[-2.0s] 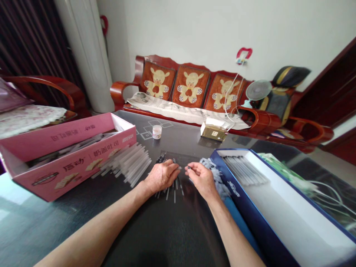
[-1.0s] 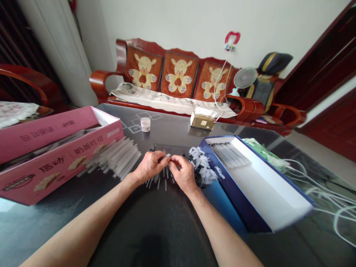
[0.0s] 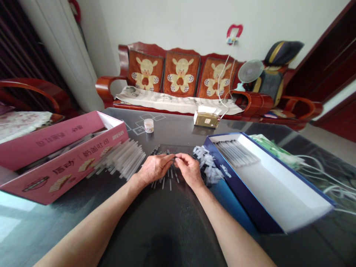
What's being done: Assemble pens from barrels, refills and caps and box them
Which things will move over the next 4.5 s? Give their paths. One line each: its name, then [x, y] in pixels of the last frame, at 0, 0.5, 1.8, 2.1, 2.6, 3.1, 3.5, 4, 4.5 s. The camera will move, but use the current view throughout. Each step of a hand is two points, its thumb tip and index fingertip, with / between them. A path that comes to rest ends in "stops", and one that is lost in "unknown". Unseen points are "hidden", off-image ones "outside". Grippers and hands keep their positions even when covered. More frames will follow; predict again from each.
translucent pen barrel: [171, 156] [172, 159] [174, 162] [163, 157] [164, 151] [160, 148] [168, 154] [174, 160] [173, 161]
left hand: [171, 162]/[175, 156] [172, 162]/[174, 162] [173, 166]/[170, 167] [174, 164]/[175, 162] [163, 146]/[164, 150] [163, 148]/[165, 148] [171, 159]/[173, 151] [176, 163]/[179, 159] [176, 163]/[173, 171]
right hand: [177, 159]/[175, 156] [176, 161]/[174, 158] [177, 162]/[177, 169] [178, 159]/[175, 170] [177, 157]/[171, 167] [193, 155]/[190, 155] [186, 162]/[185, 162] [186, 153]/[187, 150] [181, 157]/[181, 154]

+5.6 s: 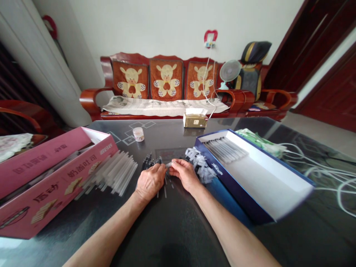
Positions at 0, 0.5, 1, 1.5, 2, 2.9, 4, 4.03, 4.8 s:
translucent pen barrel: [166, 166] [167, 168] [233, 146] [232, 145] [237, 146] stops
left hand: [166, 169]/[164, 172] [167, 170]/[167, 164] [154, 161]/[154, 152] [144, 154]/[147, 148] [151, 170]/[151, 164] [157, 170]/[159, 164] [154, 172]/[158, 165] [154, 172]/[157, 165] [156, 176]/[158, 169]
right hand: [172, 163]/[173, 162] [174, 168]/[171, 168] [244, 147]/[241, 147] [232, 141]/[230, 140] [163, 175]/[162, 165] [162, 178]/[160, 166] [165, 170]/[164, 159] [164, 168]/[164, 157] [159, 162]/[155, 156]

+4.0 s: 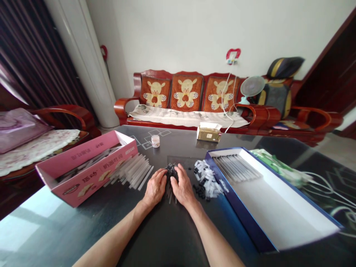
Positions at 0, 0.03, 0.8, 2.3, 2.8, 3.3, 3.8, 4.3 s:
translucent pen barrel: hidden hidden hidden [158, 163] [169, 164] [166, 162] [168, 165] [168, 164]
left hand: [165, 176]/[168, 171] [164, 176]/[168, 170] [166, 180]/[168, 174] [155, 167]/[155, 168] [165, 168]/[167, 164] stops
right hand: [174, 176]/[175, 166] [173, 174]/[174, 164] [169, 168]/[167, 162] [183, 169]/[179, 166] [182, 173]/[179, 170] [182, 174]/[179, 172] stops

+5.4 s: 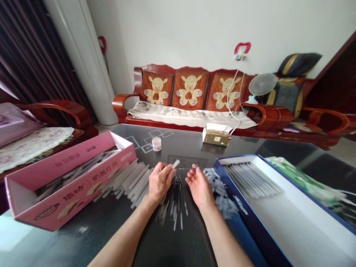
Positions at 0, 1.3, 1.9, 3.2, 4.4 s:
translucent pen barrel: [174, 166] [178, 169] [181, 173] hidden [177, 172]
black pen tip: hidden hidden hidden [189, 170] [180, 172]
left hand: [173, 170]/[174, 166] [177, 176]/[180, 165] [178, 177]/[183, 168] [177, 176]/[181, 167] [178, 177]/[179, 172]
right hand: [198, 167]/[195, 165] [185, 171]/[184, 165] [189, 169]/[189, 168] [190, 173]/[188, 170] [182, 174]/[181, 170]

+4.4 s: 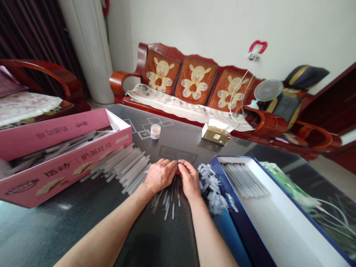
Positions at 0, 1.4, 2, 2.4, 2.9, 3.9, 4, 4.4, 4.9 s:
translucent pen barrel: [175, 163] [161, 163] [162, 163] [162, 164] [162, 164] [164, 153] [163, 155] [175, 159] [176, 163]
left hand: [176, 168]/[177, 163] [175, 166]/[177, 164] [176, 167]/[177, 167] [176, 167]/[177, 166] [176, 168]/[177, 167] [168, 153]/[166, 147] [167, 154]/[165, 146] [172, 163]/[175, 154] [174, 166]/[178, 161]
right hand: [180, 165]/[179, 161] [180, 165]/[178, 164] [181, 165]/[178, 167] [181, 165]/[178, 167] [183, 163]/[179, 167] [172, 168]/[169, 170] [172, 168]/[169, 170] [197, 164]/[194, 162] [198, 195]/[198, 198]

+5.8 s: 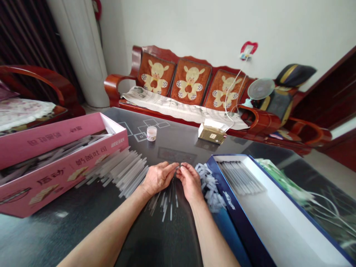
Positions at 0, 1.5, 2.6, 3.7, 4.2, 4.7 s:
left hand: [174, 171]/[178, 164] [173, 169]/[174, 165] [173, 169]/[174, 165] [172, 168]/[171, 171] [171, 167]/[171, 165] [172, 168]/[173, 155]
right hand: [181, 167]/[182, 165] [197, 165]/[199, 166] [185, 163]/[184, 162] [178, 164]/[178, 163] [175, 165]/[176, 165] [182, 167]/[179, 168]

